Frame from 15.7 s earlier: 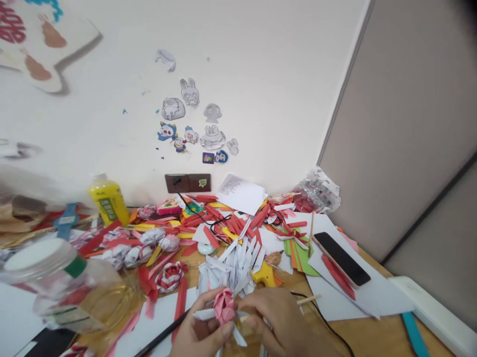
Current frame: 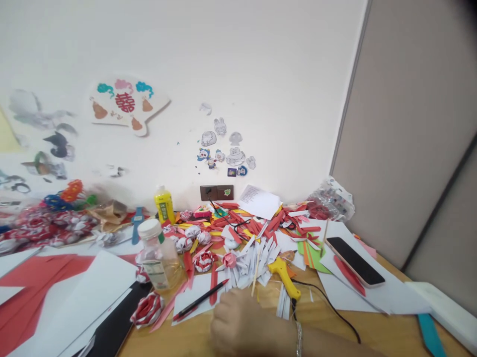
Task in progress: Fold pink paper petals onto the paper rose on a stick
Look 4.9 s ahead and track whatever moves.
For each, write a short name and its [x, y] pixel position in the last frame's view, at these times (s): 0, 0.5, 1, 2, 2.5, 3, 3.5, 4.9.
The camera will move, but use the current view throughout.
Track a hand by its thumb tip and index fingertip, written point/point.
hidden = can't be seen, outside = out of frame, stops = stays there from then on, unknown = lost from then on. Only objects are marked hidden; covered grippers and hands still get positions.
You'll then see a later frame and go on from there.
pink and white paper rose: [230, 260] [229, 259] [221, 259] [242, 270] [242, 286] [242, 286] stops
right hand: [214, 328]/[224, 333] [242, 268]/[234, 264] [242, 261]/[240, 251] [245, 255]/[242, 249] [244, 272]/[244, 266] [242, 277]/[246, 271] [244, 274]/[247, 273] [239, 275]/[238, 285]

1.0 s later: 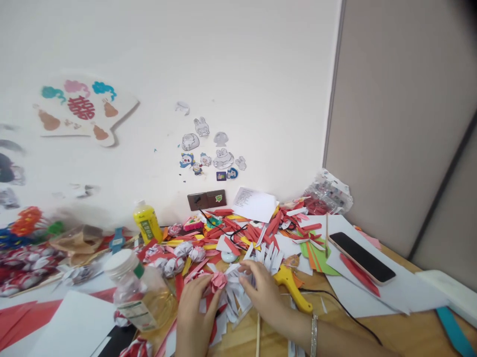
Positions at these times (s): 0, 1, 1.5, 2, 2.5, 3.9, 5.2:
pink and white paper rose: [218, 282] [243, 296] [247, 311] [246, 314] [248, 315] [244, 319] [242, 298]
left hand: [221, 290]/[216, 278] [240, 276]/[242, 263] [242, 292]/[242, 286] [241, 293]/[240, 301] [245, 296]/[243, 298] [242, 284]/[239, 297] [239, 289]/[237, 281]
right hand: [243, 279]/[239, 268] [246, 276]/[241, 269] [247, 292]/[246, 286] [245, 301]/[249, 294] [247, 295]/[251, 294] [241, 303]/[241, 315] [246, 288]/[243, 283]

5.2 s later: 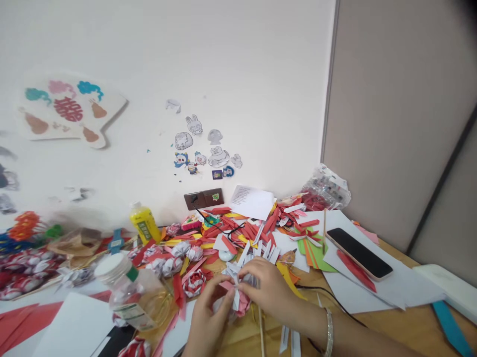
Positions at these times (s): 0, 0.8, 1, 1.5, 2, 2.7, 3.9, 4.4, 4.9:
pink and white paper rose: [236, 297] [238, 300] [237, 303] [237, 306] [244, 321] [244, 320] [243, 311] [243, 298] [242, 295]
left hand: [234, 288]/[232, 280] [232, 296]/[233, 290] [229, 298]/[234, 296] [233, 299]/[236, 302] [239, 293]/[237, 304] [239, 304]/[240, 296] [238, 287]/[232, 299] [236, 289]/[236, 283] [234, 296]/[239, 285]
right hand: [241, 287]/[237, 282] [240, 284]/[240, 291] [241, 290]/[238, 298] [237, 295]/[240, 305] [243, 298]/[244, 297] [245, 301]/[238, 303] [248, 290]/[233, 297] [239, 284]/[239, 277] [238, 281]/[241, 283]

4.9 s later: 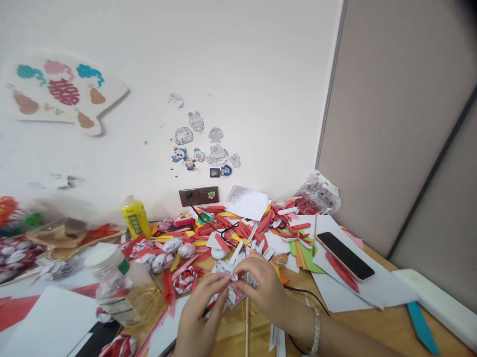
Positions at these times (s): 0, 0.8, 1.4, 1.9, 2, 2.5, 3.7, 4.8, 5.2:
pink and white paper rose: [235, 292] [234, 295] [234, 295] [238, 321] [236, 326] [232, 324] [233, 308] [224, 288] [232, 296]
left hand: [226, 292]/[233, 282] [228, 292]/[230, 288] [226, 299]/[232, 280] [236, 289]/[231, 303] [238, 292]/[233, 306] [233, 294]/[230, 304] [230, 287]/[226, 295] [218, 274]/[217, 279] [228, 283]/[223, 286]
right hand: [232, 278]/[235, 280] [229, 286]/[235, 289] [226, 284]/[237, 283] [227, 303]/[235, 293] [227, 306]/[235, 297] [235, 306]/[237, 299] [239, 295]/[232, 298] [237, 273]/[233, 264] [230, 285]/[231, 279]

